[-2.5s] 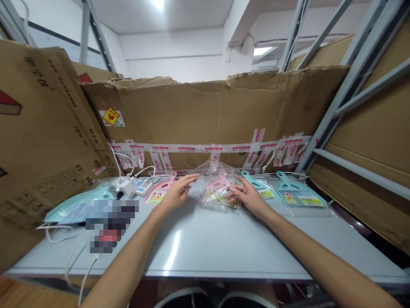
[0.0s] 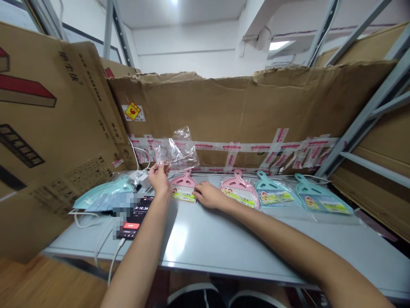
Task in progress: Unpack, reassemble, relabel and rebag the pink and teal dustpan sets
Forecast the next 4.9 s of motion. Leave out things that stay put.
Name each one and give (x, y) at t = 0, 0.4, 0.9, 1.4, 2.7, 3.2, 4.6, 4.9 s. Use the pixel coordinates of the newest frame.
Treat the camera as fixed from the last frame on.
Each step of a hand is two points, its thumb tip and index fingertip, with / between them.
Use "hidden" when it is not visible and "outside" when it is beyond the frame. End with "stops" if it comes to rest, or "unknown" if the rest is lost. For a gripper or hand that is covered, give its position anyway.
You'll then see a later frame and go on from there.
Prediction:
pink dustpan and brush set with label: (184, 188) (187, 189) (228, 204) (238, 193) (238, 194) (236, 190) (234, 184) (233, 183)
clear plastic bag: (176, 151) (178, 153) (192, 155) (211, 159) (215, 171) (216, 173) (216, 169) (214, 169)
left hand: (163, 161)/(160, 163) (165, 162)/(162, 163) (179, 166)/(175, 165) (202, 171)/(197, 164) (211, 179)/(220, 184) (222, 187)/(223, 185) (226, 187)/(228, 182) (223, 185)/(226, 182)
right hand: (193, 193)/(195, 195) (204, 186)/(201, 181) (244, 193)/(245, 190) (254, 186)/(255, 185) (253, 181)/(255, 180) (258, 172)/(258, 174) (236, 195)/(236, 172) (239, 193)/(241, 169)

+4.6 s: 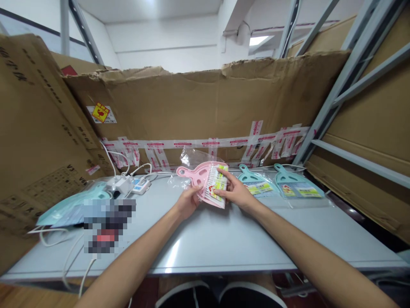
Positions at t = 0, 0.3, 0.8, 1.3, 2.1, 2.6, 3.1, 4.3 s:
pink dustpan and brush set with label: (210, 182) (209, 181) (213, 178) (212, 182) (212, 181) (217, 180) (218, 177) (215, 173)
clear plastic bag: (194, 168) (193, 168) (192, 171) (197, 178) (205, 181) (212, 182) (216, 179) (215, 175)
left hand: (204, 185)/(208, 180) (202, 184)/(206, 180) (206, 195)/(213, 187) (193, 177)/(193, 177) (192, 177)/(194, 175) (192, 181)/(197, 177) (191, 180)/(192, 173) (188, 176)/(184, 167)
right hand: (214, 192)/(216, 169) (217, 190)/(220, 165) (221, 183)/(224, 164) (219, 189)/(222, 166) (229, 171)/(216, 173) (232, 172)/(225, 170) (235, 172)/(234, 168) (230, 173)/(227, 169)

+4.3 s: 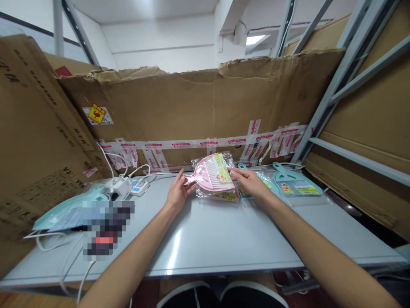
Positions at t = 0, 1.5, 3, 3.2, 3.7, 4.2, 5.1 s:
pink dustpan and brush set with label: (213, 173) (196, 183) (176, 191) (180, 190) stops
clear plastic bag: (213, 175) (198, 183) (177, 195) stops
yellow-green label card: (260, 187) (260, 187) (260, 187) (260, 187) (260, 187) (252, 190) (254, 190)
left hand: (186, 177)/(183, 168) (175, 169)/(173, 167) (195, 192)/(195, 192) (200, 192)/(197, 196) (205, 198)/(198, 196) (204, 210)/(201, 191) (204, 203)/(205, 192)
right hand: (229, 172)/(226, 169) (233, 171)/(230, 164) (218, 199)/(213, 190) (217, 200)/(213, 191) (215, 198)/(210, 190) (249, 165)/(247, 162) (253, 171)/(250, 171)

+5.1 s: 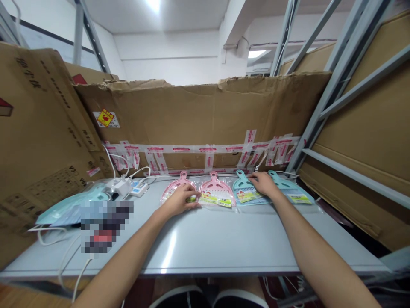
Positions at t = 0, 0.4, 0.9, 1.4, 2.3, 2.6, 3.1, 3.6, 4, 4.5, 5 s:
teal dustpan: (248, 190) (248, 192) (248, 192) (253, 198) (213, 203) (215, 208) (214, 208) (213, 205) (223, 212) (209, 184) (209, 187)
teal hand brush: (249, 192) (249, 194) (249, 195) (254, 200) (215, 202) (218, 207) (218, 208) (217, 205) (226, 214) (212, 188) (212, 191)
yellow-green label card: (249, 196) (252, 199) (251, 201) (256, 205) (211, 209) (215, 215) (213, 214) (210, 212) (212, 222) (204, 197) (201, 200)
clear plastic bag: (250, 195) (250, 197) (250, 197) (255, 202) (216, 211) (220, 215) (221, 214) (221, 213) (237, 218) (227, 185) (224, 186)
left hand: (201, 207)/(202, 196) (200, 205)/(202, 196) (199, 199)/(201, 196) (197, 195)/(201, 193) (213, 204)/(212, 200) (217, 209)/(218, 203) (215, 209)/(215, 202) (211, 206)/(212, 199) (213, 204)/(218, 204) (200, 187)/(204, 183) (200, 189)/(202, 186)
right hand: (249, 178)/(247, 178) (249, 178)/(248, 178) (240, 179)/(240, 178) (243, 174)/(246, 180) (226, 184)/(230, 180) (232, 191)/(232, 193) (232, 192)/(228, 194) (233, 176)/(230, 181) (234, 180)/(237, 183) (230, 152)/(228, 163) (231, 166)/(227, 161)

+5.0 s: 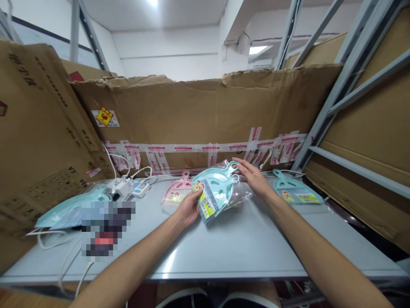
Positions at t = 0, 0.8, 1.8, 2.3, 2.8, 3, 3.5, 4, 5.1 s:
teal dustpan: (215, 188) (209, 187) (217, 185) (217, 183) (217, 182) (210, 183) (219, 190) (217, 186) (237, 185)
teal hand brush: (216, 192) (207, 189) (192, 191) (155, 192) (109, 193) (123, 199) (218, 194) (267, 216) (272, 198)
yellow-green label card: (205, 201) (203, 200) (203, 203) (201, 207) (200, 212) (199, 203) (203, 209) (205, 209) (199, 232)
clear plastic bag: (228, 186) (221, 178) (234, 139) (140, 149) (132, 162) (134, 165) stops
right hand: (235, 165)/(231, 160) (231, 171)/(232, 169) (233, 134)/(231, 127) (141, 169)/(139, 172) (143, 180)/(136, 177) (191, 166)/(188, 164) (236, 170)/(238, 170) (234, 180)/(232, 180) (261, 172)/(260, 173)

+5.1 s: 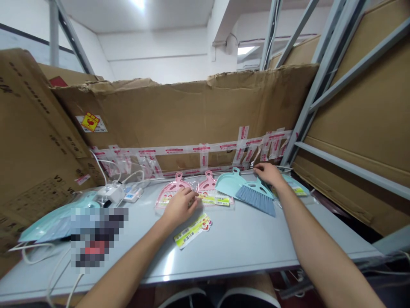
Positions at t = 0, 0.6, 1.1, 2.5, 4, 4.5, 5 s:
teal dustpan: (231, 184) (228, 187) (221, 195) (223, 198) stops
teal hand brush: (257, 194) (244, 197) stops
pink dustpan: (209, 190) (206, 191) (174, 186) (207, 193) (199, 182) (203, 185) (207, 187)
pink hand brush with white bristles: (210, 192) (207, 193) (175, 188) (206, 195) (198, 187) (204, 189) (209, 191)
yellow-green label card: (215, 200) (208, 202) (169, 195) (198, 198) (184, 195) (186, 198) (189, 201)
clear plastic bag: (215, 197) (208, 198) (173, 188) (205, 189) (199, 121) (119, 157) (143, 175)
left hand: (199, 199)/(199, 200) (190, 191)/(191, 195) (160, 174)/(161, 178) (203, 192)/(205, 191) (193, 187)/(196, 185) unknown
right hand: (253, 170)/(252, 170) (232, 180)/(227, 175) (218, 183)/(214, 182) (225, 177)/(220, 180) (211, 125)/(203, 121) (126, 179)/(127, 181) (168, 170)/(158, 167)

